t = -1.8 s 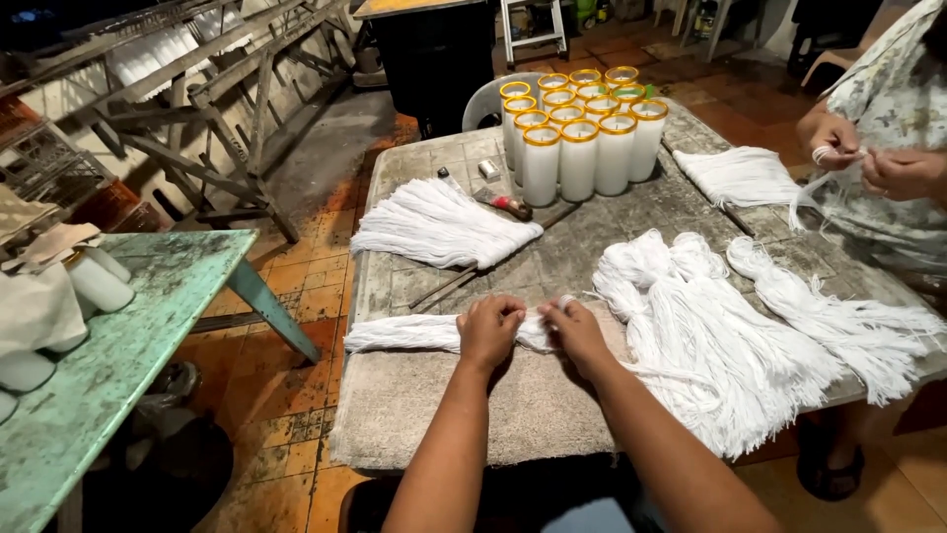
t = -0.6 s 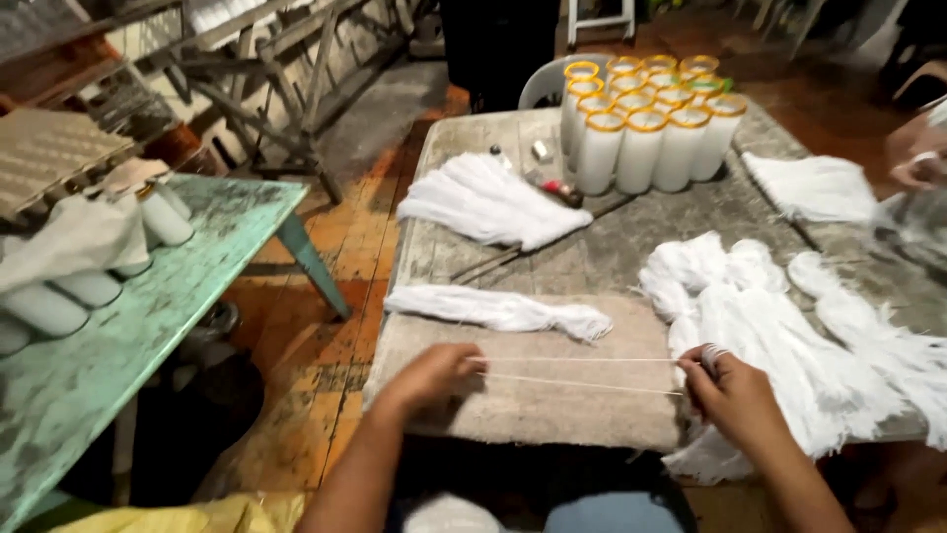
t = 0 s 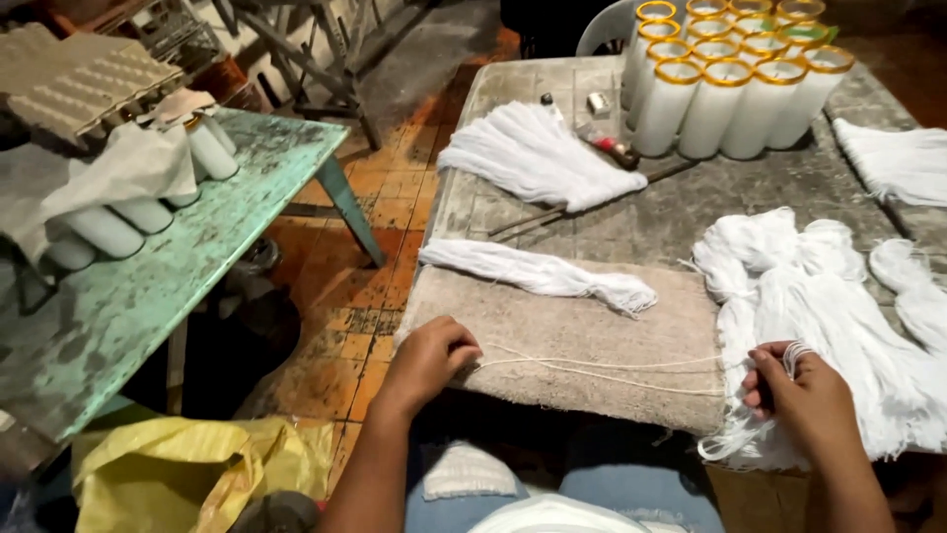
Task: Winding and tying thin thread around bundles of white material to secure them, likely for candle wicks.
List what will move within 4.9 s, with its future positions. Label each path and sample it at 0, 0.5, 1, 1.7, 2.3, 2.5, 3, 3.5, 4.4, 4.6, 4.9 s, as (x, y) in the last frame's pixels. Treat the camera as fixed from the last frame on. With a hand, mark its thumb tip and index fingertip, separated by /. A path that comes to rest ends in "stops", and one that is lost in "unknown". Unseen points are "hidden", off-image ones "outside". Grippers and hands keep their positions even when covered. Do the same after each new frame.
looped bunch of white wicks: (796, 355) (794, 356) (788, 377) (641, 383) (627, 409) (637, 377) (672, 388) (696, 381) outside (724, 285) (669, 285)
thin white thread: (607, 367) (605, 370) (612, 365) (586, 372) (588, 391) (599, 372) (618, 383) (626, 377) hidden hidden hidden
left hand: (477, 349)/(474, 354) (475, 361)/(472, 362) (490, 344)/(485, 342) (626, 375)/(639, 346) (624, 400)/(629, 394) (615, 374)/(610, 378) (614, 388)/(612, 385) (608, 380)/(604, 382) (611, 287)/(611, 290) (629, 290)/(626, 283) (616, 282)/(610, 281)
right hand: (759, 352)/(749, 361) (755, 351)/(750, 359) (773, 358)/(763, 361) (613, 384)/(608, 366) (617, 380)/(599, 392) (607, 382)/(595, 382) (630, 378)/(622, 379) (659, 375)/(651, 383) (923, 327)/(934, 313) (682, 278)/(688, 258) (637, 292)/(632, 280)

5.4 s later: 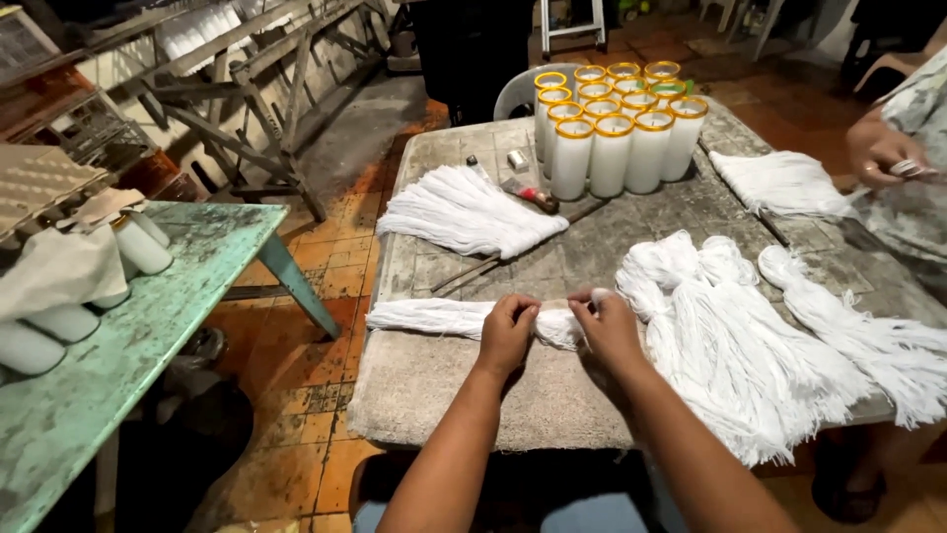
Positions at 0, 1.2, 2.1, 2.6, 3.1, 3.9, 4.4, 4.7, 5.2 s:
looped bunch of white wicks: (599, 298) (897, 280) (665, 351) (678, 348) (683, 343) (683, 346) (734, 333) (582, 415) (633, 395)
thin white thread: (555, 302) (670, 293) (548, 370) (547, 381) (542, 386) (536, 384) (539, 360) (497, 385) (563, 381)
left hand: (536, 305)/(539, 308) (524, 309)/(533, 303) (442, 361)/(447, 376) (437, 374)/(435, 371) (425, 364)/(425, 370) (408, 388)/(404, 386) (414, 384)/(409, 380) (557, 387)/(563, 351) (562, 387)/(563, 386)
right hand: (566, 305)/(566, 303) (857, 297)/(818, 307) (648, 367)/(651, 371) (655, 360)/(655, 374) (657, 356)/(646, 340) (652, 358)/(645, 341) (671, 334)/(687, 300) (553, 404)/(542, 370) (579, 385)/(578, 367)

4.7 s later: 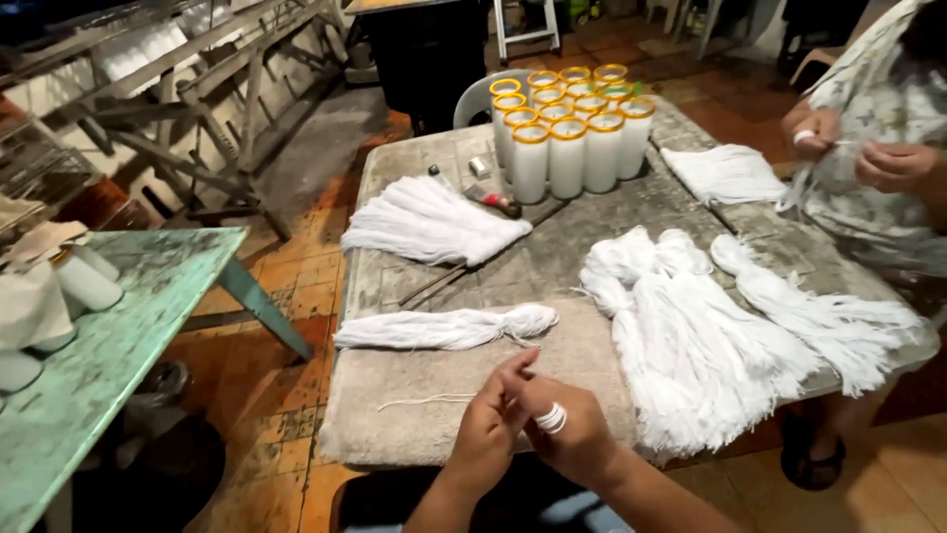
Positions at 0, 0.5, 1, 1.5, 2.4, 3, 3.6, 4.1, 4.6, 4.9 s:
looped bunch of white wicks: (552, 419) (601, 394) (577, 387) (591, 385) (653, 376) (607, 288) (549, 311) (824, 282) (624, 331) (660, 340)
thin white thread: (466, 397) (533, 387) (529, 386) (536, 392) (585, 392) hidden hidden hidden hidden hidden
thin white thread: hidden hidden hidden hidden hidden hidden (517, 316) (642, 291) (581, 352) (529, 372)
left hand: (526, 393)/(531, 356) (531, 392)/(532, 391) (523, 387)/(523, 387) (532, 396)/(530, 398) (547, 409)/(543, 413) (518, 309)/(514, 306) (516, 316)/(514, 314) (499, 311)/(504, 298) (565, 362)/(578, 342) (426, 383)/(426, 397)
right hand: (523, 410)/(509, 377) (548, 388)/(546, 371) (538, 394)/(539, 393) (543, 392)/(543, 389) (637, 366)/(634, 337) (578, 284)/(578, 271) (523, 321)/(520, 314) (851, 226)/(795, 222) (591, 351)/(582, 349) (635, 351)/(634, 359)

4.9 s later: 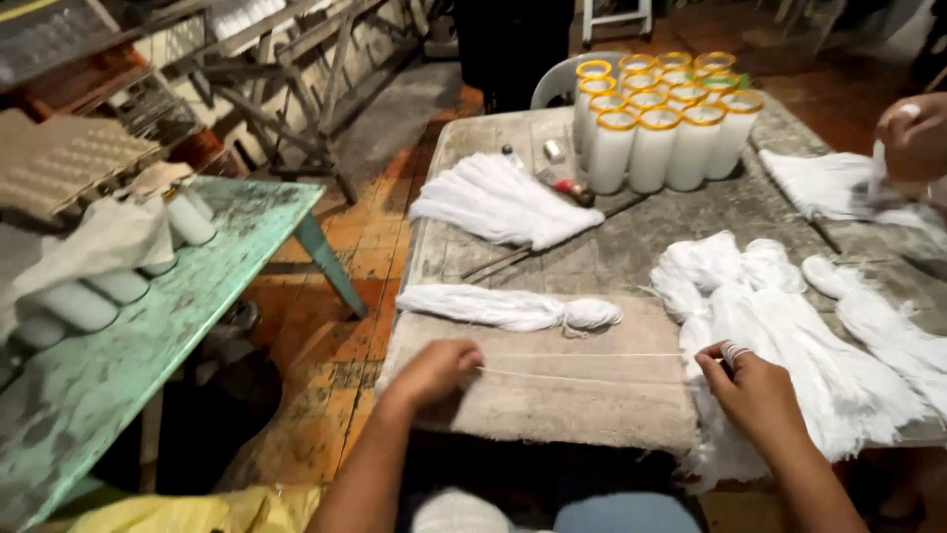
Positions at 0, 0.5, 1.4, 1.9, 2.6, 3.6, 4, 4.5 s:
looped bunch of white wicks: (734, 354) (734, 352) (724, 361) (794, 369) (628, 406) (589, 472) (624, 406) (630, 410)
thin white thread: (584, 364) (581, 373) (573, 381) (595, 365) (575, 396) (563, 406) (572, 396) (577, 405)
left hand: (480, 358)/(478, 371) (460, 351)/(460, 348) (458, 371)/(455, 371) (457, 369)/(454, 369) (577, 401)/(574, 399) (597, 441)/(596, 432) (565, 398)/(563, 393) (572, 405)/(569, 407)
right hand: (703, 361)/(700, 369) (703, 357)/(699, 371) (691, 368)/(690, 378) (744, 363)/(744, 360) (588, 400)/(583, 396) (580, 400)/(563, 405) (580, 408)/(576, 407) (582, 408)/(582, 406)

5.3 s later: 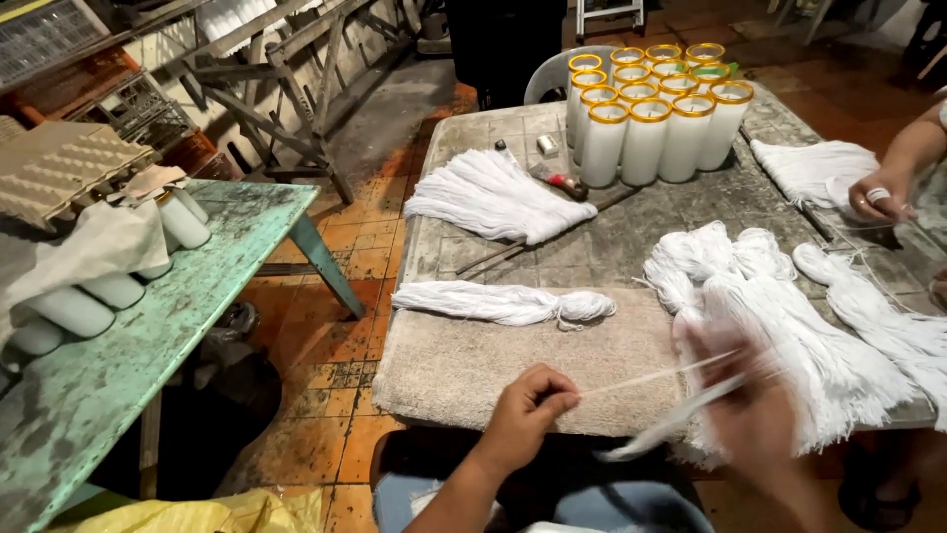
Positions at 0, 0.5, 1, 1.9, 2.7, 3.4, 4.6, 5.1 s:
looped bunch of white wicks: (718, 392) (713, 282) (652, 298) (693, 324) (678, 308) (722, 336) (767, 333) (795, 332)
thin white thread: hidden hidden hidden (626, 299) (626, 333) (563, 362) (597, 347) (601, 368)
left hand: (576, 397)/(574, 401) (587, 302)/(581, 297) (585, 309)/(581, 303) (571, 309)/(577, 290) (609, 332)/(617, 341) (435, 338)/(435, 343) (470, 370)/(466, 369) (475, 368)/(473, 367)
right hand: (731, 372)/(719, 334) (671, 271)/(674, 267) (620, 303)/(617, 301) (702, 274)/(702, 273) (645, 323)/(639, 329) (697, 341)/(693, 349) (738, 335)/(740, 321) (734, 323)/(757, 302)

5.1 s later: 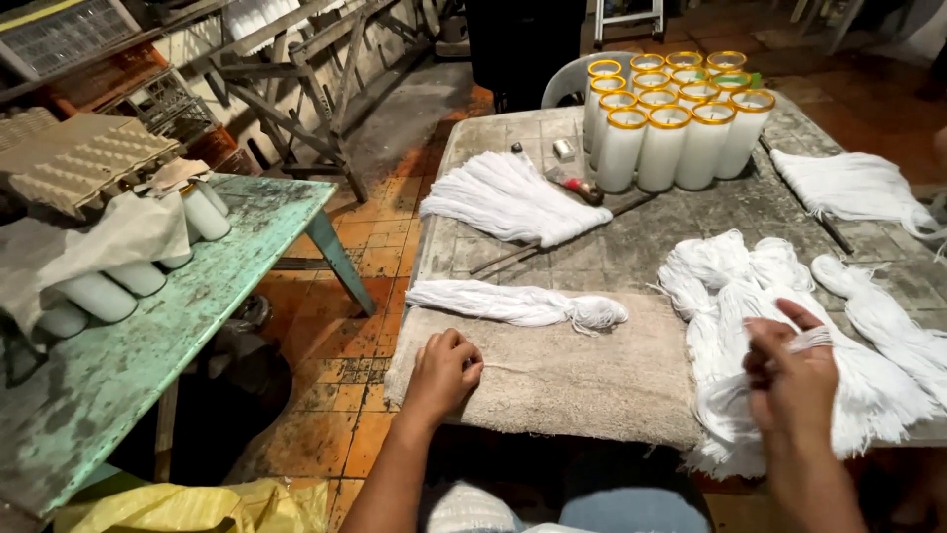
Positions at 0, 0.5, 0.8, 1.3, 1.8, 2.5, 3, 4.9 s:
looped bunch of white wicks: (808, 341) (658, 372) (648, 372) (625, 381) (638, 382) (700, 408) (746, 292) hidden
thin white thread: (610, 370) (595, 372) (590, 377) (580, 375) (586, 380) (654, 377) hidden hidden
left hand: (485, 365)/(483, 364) (593, 382)/(599, 364) (584, 379)/(580, 379) (572, 375)/(570, 374) (581, 384)/(577, 384) (590, 383)/(588, 389) (608, 309)/(607, 294) (589, 299)/(596, 281)
right hand: (746, 330)/(770, 309) (596, 375)/(608, 349) (617, 370)/(608, 362) (589, 386)/(585, 388) (589, 386)/(590, 379) (719, 371)/(710, 339) (707, 285)/(721, 265) (920, 318)/(906, 319)

